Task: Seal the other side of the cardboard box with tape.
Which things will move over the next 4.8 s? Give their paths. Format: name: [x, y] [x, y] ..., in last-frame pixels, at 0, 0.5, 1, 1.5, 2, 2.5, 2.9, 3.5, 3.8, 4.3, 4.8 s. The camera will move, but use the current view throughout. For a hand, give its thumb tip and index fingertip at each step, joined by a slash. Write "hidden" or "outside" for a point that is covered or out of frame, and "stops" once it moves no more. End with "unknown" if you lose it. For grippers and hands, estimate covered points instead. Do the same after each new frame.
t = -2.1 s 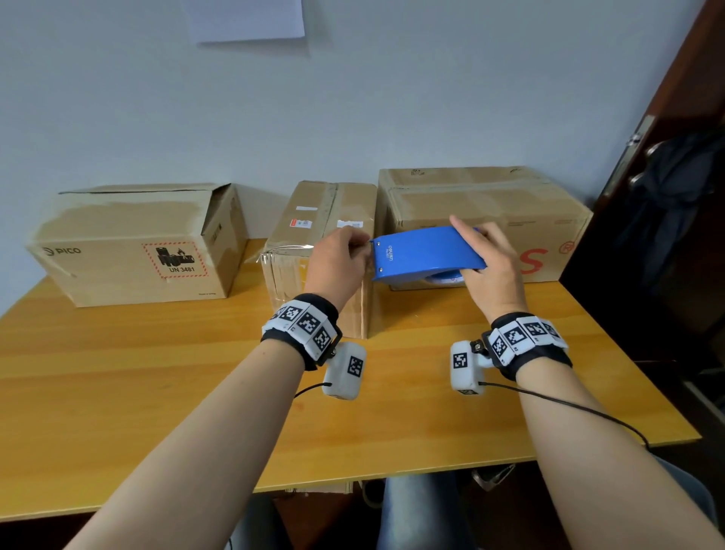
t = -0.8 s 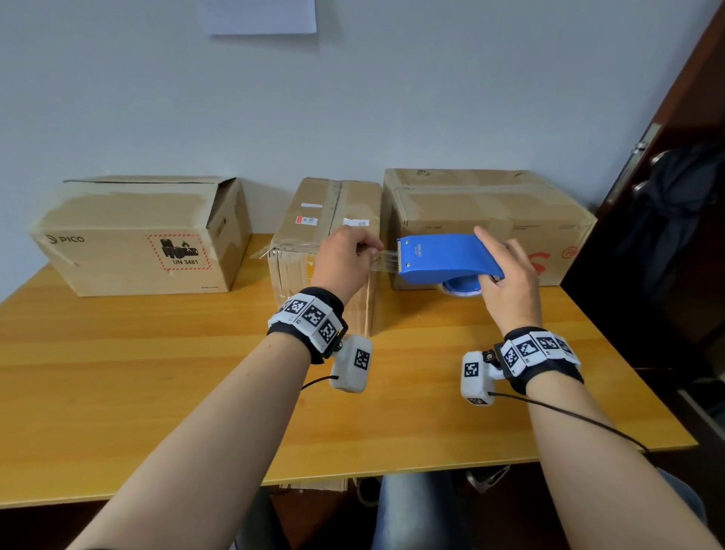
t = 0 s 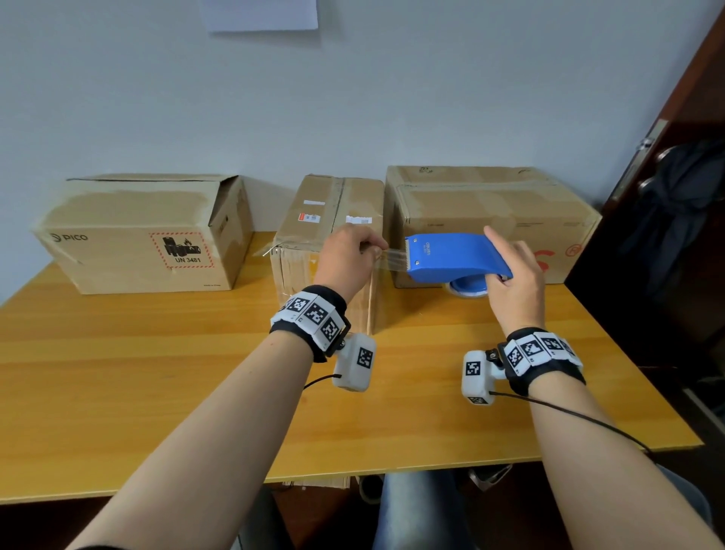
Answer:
blue tape dispenser: [458, 261] [441, 253] [427, 239] [453, 328] [458, 339] [477, 327] stops
left hand: [375, 245]/[387, 246] [365, 256]/[396, 251] [371, 254]/[395, 254] [387, 253]/[404, 242] [343, 240]/[354, 211] [324, 240]/[276, 219] [344, 257]/[284, 225] [321, 251]/[280, 232] [313, 250]/[283, 242] [290, 258]/[285, 253] [280, 266]/[290, 270]
right hand: [498, 277]/[490, 230] [494, 252]/[460, 214] [471, 213]/[430, 196] [493, 309]/[493, 315] [488, 314]/[484, 306] [363, 239]/[403, 217] [345, 252]/[402, 218] [364, 253]/[409, 235] [371, 253]/[410, 242] [376, 252]/[408, 245] [377, 252]/[405, 244]

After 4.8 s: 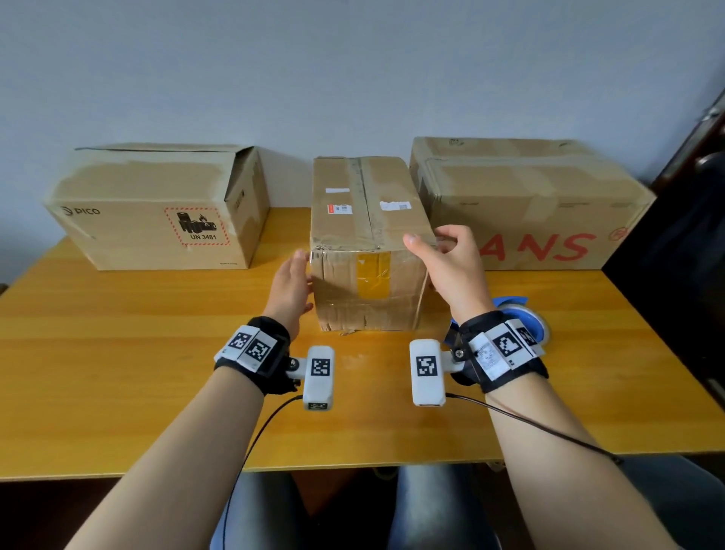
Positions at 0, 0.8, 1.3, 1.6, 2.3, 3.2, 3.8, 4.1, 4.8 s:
left hand: [301, 247]/[312, 251] [342, 238]/[309, 230] [355, 240]/[315, 231] [334, 244]/[316, 232] [333, 239]/[318, 232] [364, 256]/[353, 239] [339, 253]/[337, 242] [324, 249]/[332, 239] [316, 248]/[328, 232]
right hand: [409, 233]/[438, 225] [408, 242]/[443, 214] [379, 242]/[433, 206] [411, 239]/[440, 226] [445, 234]/[438, 228] [370, 258]/[379, 245] [398, 256]/[401, 244] [411, 254]/[412, 245] [425, 253]/[419, 237]

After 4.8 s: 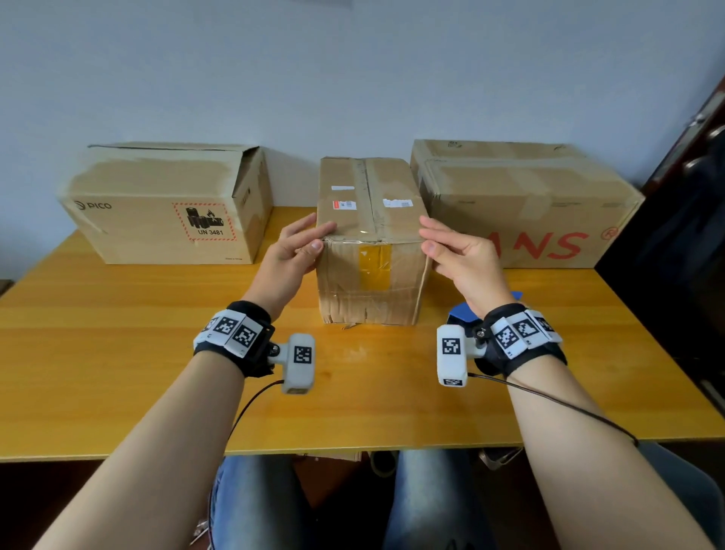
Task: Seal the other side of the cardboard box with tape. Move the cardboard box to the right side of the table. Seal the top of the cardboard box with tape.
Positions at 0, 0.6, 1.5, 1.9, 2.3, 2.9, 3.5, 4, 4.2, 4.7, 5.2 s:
blue tape dispenser: [467, 313] [467, 313] [467, 313] [467, 313] [467, 313] [467, 313] [477, 319] [471, 323] [466, 283] [466, 200] [453, 182]
narrow cardboard box with small white labels: [370, 239] [371, 237] [351, 210] [327, 191] [344, 226] [329, 216] [346, 217] [365, 218] [367, 223] [376, 226] [376, 226]
left hand: [321, 240]/[332, 225] [341, 224]/[339, 219] [319, 209]/[293, 171] [326, 156]/[301, 140] [292, 212]/[313, 186] [329, 172]/[318, 147] [329, 214]/[321, 207] [351, 212]/[350, 214] [352, 220]/[359, 221] [361, 230]/[372, 220] [372, 151]/[393, 174]
right hand: [425, 245]/[419, 231] [407, 225]/[404, 225] [407, 239]/[408, 194] [431, 263]/[402, 228] [464, 227]/[437, 216] [389, 243]/[386, 244] [505, 302]/[485, 291] [491, 318]/[491, 299] [482, 282]/[486, 267] [487, 217]/[498, 184] [481, 201]/[480, 161]

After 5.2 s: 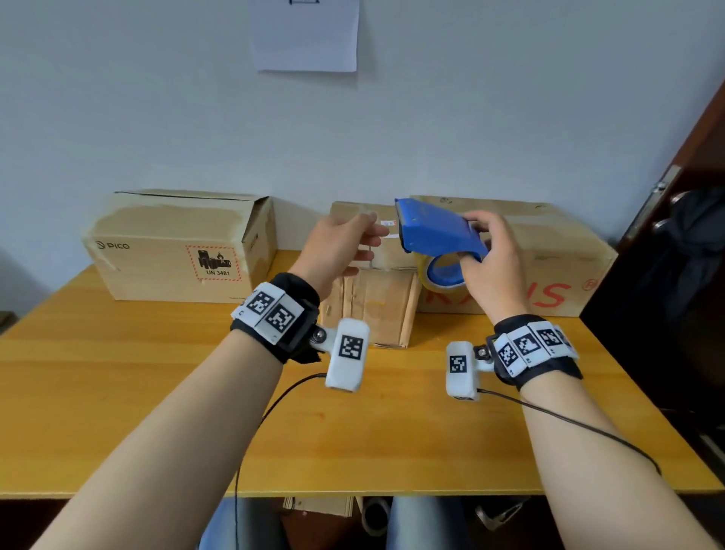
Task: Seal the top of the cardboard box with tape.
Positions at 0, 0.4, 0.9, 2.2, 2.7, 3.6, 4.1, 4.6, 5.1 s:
blue tape dispenser: [439, 239] [435, 244] [433, 241] [409, 246] [466, 255] [464, 254] [463, 258] [467, 262] [500, 262]
left hand: [371, 210]/[388, 230] [379, 207]/[392, 238] [376, 236]/[378, 251] [344, 249]/[351, 254] [334, 250]/[331, 264] [333, 243]/[336, 256] [334, 241]/[343, 251] [335, 245]/[337, 257] [302, 257]/[310, 268]
right hand: [466, 254]/[464, 220] [464, 258]/[459, 223] [459, 247]/[474, 210] [442, 247]/[446, 228] [503, 262]/[498, 244] [497, 253]/[500, 240] [496, 262]/[495, 248] [502, 265]/[502, 249] [537, 265]/[537, 249]

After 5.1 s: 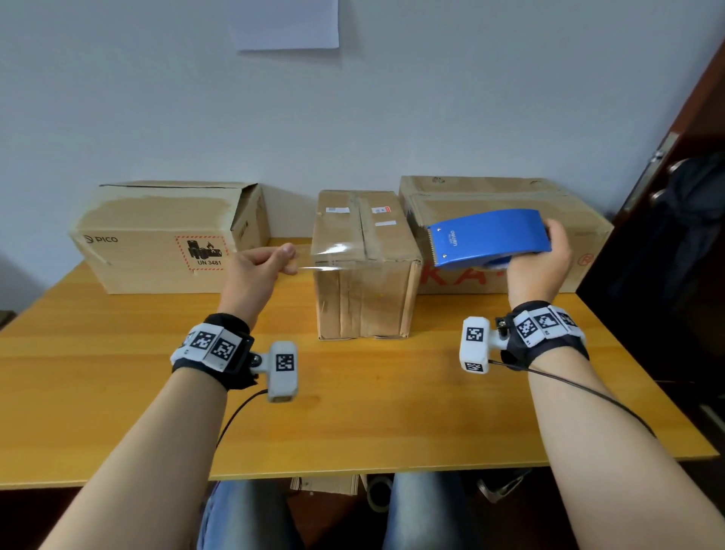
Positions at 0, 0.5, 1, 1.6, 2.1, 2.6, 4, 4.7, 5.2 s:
blue tape dispenser: [489, 239] [488, 249] [464, 253] [435, 255] [432, 253] [427, 268] [446, 264] [424, 262] [410, 259]
left hand: [288, 243]/[296, 253] [299, 245]/[307, 252] [285, 241]/[296, 252] [280, 236]/[255, 223] [384, 248]/[384, 242] [388, 251]/[381, 243] [376, 246]/[372, 247] [379, 253]/[381, 243] [372, 250]/[378, 245]
right hand: [528, 241]/[527, 224] [524, 247]/[525, 232] [502, 266]/[502, 248] [470, 264]/[477, 250] [442, 267]/[458, 237] [436, 293]/[446, 250] [438, 269]/[476, 276] [412, 261]/[449, 262] [390, 246]/[419, 246]

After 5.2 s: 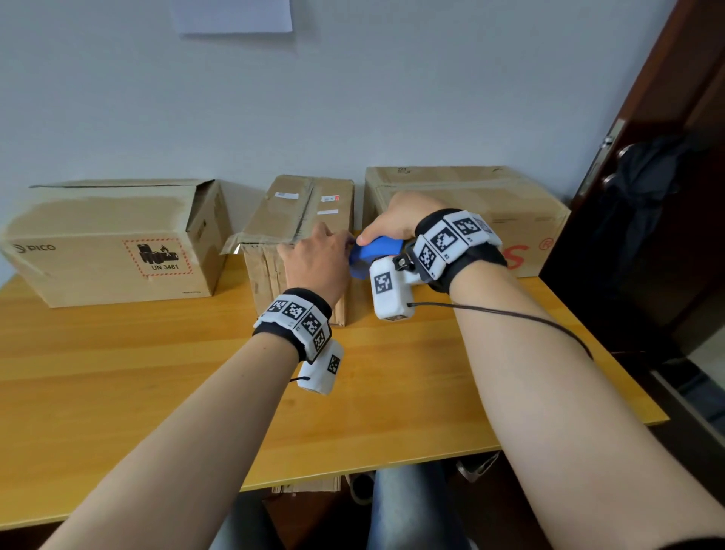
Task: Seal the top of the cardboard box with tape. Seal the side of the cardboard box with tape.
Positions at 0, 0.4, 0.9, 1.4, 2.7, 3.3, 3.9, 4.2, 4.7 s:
blue tape dispenser: [377, 253] [377, 249] [378, 289] [411, 312] [394, 318] stops
left hand: [340, 245]/[346, 239] [346, 245]/[354, 239] [351, 248]/[354, 249] [353, 252]/[340, 268] [334, 253]/[268, 230] [310, 257]/[279, 237] [297, 251]/[265, 246] [290, 254]/[269, 246] [284, 254]/[283, 243]
right hand: [357, 240]/[387, 238] [358, 235]/[383, 235] [374, 272]/[396, 278] [425, 335]/[435, 331] [331, 246]/[364, 247] [349, 250]/[376, 236] [363, 252]/[364, 249] stops

